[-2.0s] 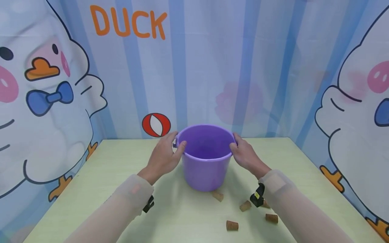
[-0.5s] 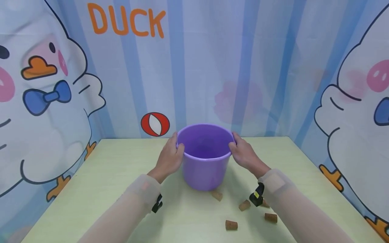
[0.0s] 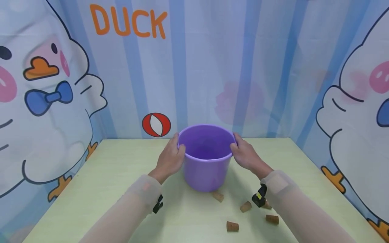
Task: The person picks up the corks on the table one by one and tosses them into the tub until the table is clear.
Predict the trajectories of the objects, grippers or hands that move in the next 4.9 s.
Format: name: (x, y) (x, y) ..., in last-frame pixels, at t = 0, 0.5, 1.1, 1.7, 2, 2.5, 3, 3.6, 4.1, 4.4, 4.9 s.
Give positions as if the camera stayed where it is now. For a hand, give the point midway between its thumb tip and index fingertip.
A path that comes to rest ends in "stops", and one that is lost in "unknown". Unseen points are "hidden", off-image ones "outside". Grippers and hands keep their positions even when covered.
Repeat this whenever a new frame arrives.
right hand: (229, 135) (231, 134) (233, 136) (236, 141) (236, 148) (235, 156) (234, 165) (235, 176) (238, 188) (237, 194) (238, 198)

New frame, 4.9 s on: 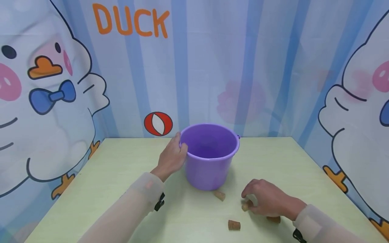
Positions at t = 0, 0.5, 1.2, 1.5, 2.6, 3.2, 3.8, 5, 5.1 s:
tan cork: (247, 206) (247, 205) (244, 196) (242, 186) (240, 160) (232, 149) (224, 143) hidden hidden
right hand: (239, 197) (239, 200) (239, 192) (237, 184) (235, 160) (229, 150) (221, 143) stops

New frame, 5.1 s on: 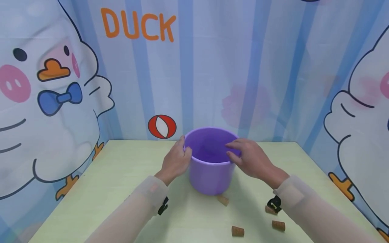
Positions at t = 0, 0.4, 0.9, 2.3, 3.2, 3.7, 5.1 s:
right hand: (224, 147) (228, 147) (234, 147) (247, 165) (253, 180) (258, 192) (263, 204)

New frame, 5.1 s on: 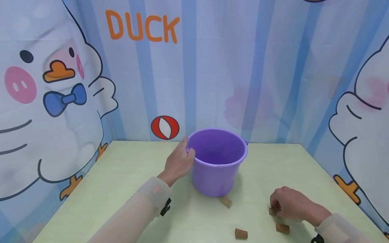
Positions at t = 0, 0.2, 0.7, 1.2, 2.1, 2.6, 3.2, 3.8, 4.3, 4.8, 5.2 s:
brown cork: (275, 212) (274, 210) (269, 198) (263, 187) (256, 171) (252, 162) (248, 154) (239, 149) (234, 148) (231, 150) hidden
right hand: (267, 206) (266, 205) (260, 194) (255, 184) (250, 169) (246, 161) (242, 153) (235, 150) (230, 149) (227, 151) (229, 148)

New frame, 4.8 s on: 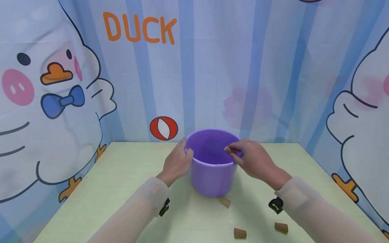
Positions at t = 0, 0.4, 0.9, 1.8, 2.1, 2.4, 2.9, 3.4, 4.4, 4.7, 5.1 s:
right hand: (225, 151) (227, 148) (228, 148) (233, 155) (234, 158) (236, 160) (237, 166) (234, 173) (229, 186) (228, 189) (226, 192)

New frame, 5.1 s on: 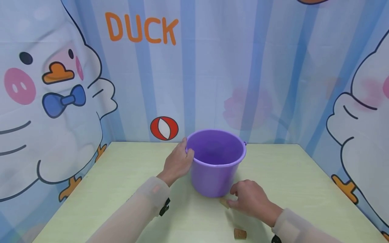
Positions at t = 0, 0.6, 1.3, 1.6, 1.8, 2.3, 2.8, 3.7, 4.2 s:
light tan cork: (225, 202) (225, 202) (225, 202) (225, 202) (225, 200) (227, 194) (230, 187) (232, 174) (231, 166)
right hand: (226, 193) (226, 195) (226, 198) (227, 198) (227, 197) (228, 190) (229, 185) (231, 174) (230, 166)

